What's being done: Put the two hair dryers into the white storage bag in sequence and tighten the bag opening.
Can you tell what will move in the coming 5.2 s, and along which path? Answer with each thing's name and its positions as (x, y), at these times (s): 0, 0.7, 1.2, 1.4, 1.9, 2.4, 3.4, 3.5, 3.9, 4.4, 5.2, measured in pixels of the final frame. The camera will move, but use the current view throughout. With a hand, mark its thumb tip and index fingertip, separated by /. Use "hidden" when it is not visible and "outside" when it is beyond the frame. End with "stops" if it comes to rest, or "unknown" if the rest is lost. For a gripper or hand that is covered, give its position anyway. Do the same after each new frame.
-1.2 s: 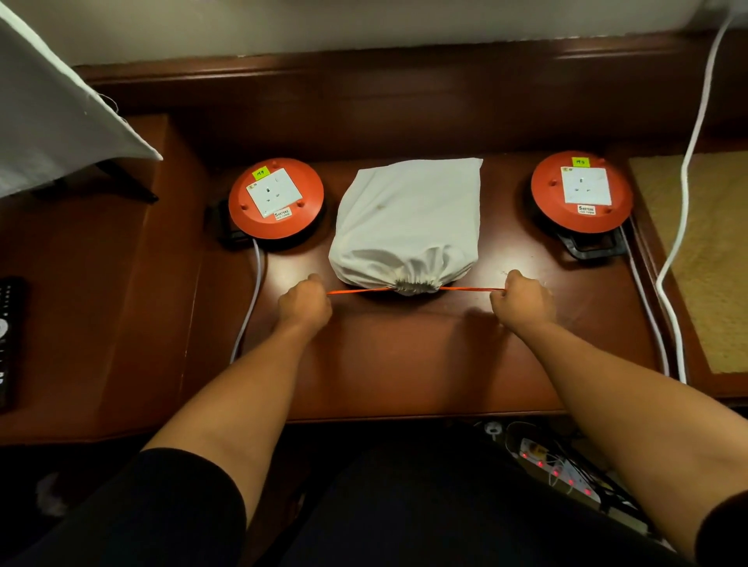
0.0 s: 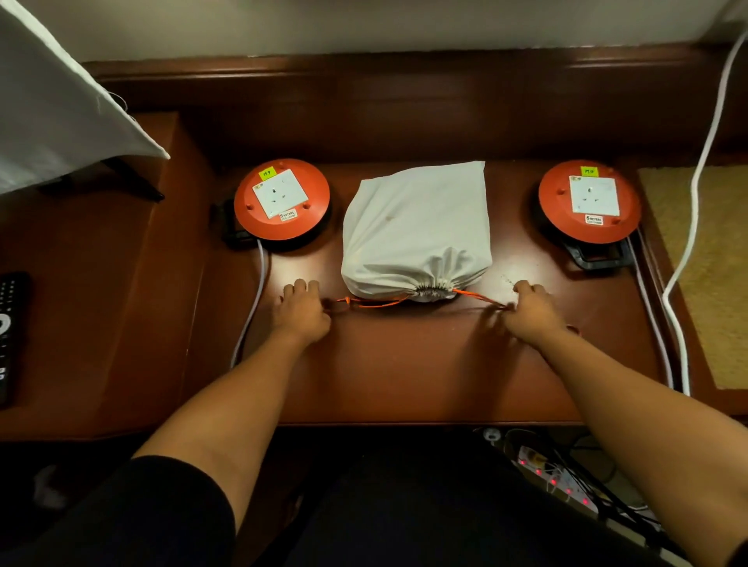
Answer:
left hand: (322, 314)/(313, 291) (397, 299)/(394, 302) (377, 290)/(374, 289) (373, 290)/(369, 289) (343, 262)/(337, 278) (372, 275)/(359, 290) (404, 235)/(391, 246) (402, 206)/(388, 219) (381, 157)/(393, 156) (387, 162)/(381, 150) (366, 218)/(352, 233)
right hand: (509, 316)/(515, 296) (469, 295)/(465, 293) (490, 294)/(489, 287) (494, 296)/(492, 291) (487, 241)/(493, 260) (459, 261)/(471, 277) (477, 221)/(478, 227) (465, 185)/(471, 197) (438, 142)/(435, 150) (439, 168)/(452, 150) (467, 232)/(462, 217)

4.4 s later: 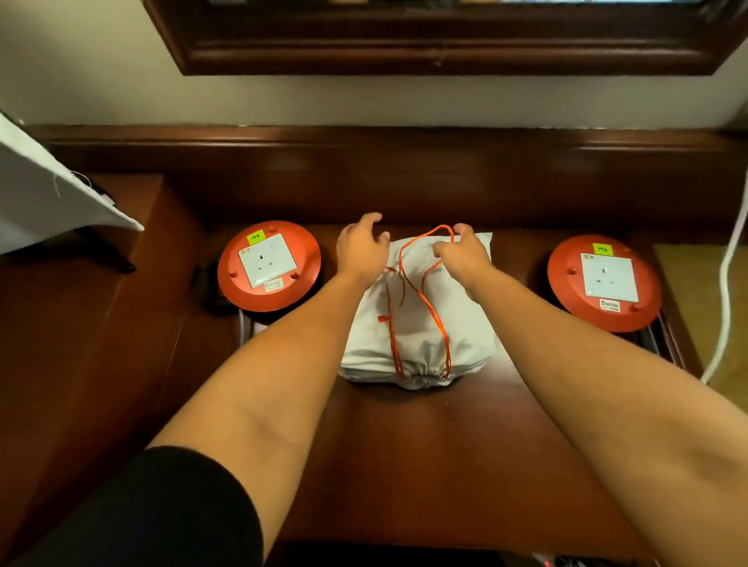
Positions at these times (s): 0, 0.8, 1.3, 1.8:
white storage bag with orange drawstrings: (418, 309) (414, 305) (411, 273) (409, 273)
left hand: (382, 236)/(376, 221) (356, 295)/(342, 304) (355, 265)/(341, 277) (350, 267)/(331, 275)
right hand: (438, 247)/(453, 225) (468, 314)/(463, 297) (466, 281)/(457, 267) (461, 270)/(456, 267)

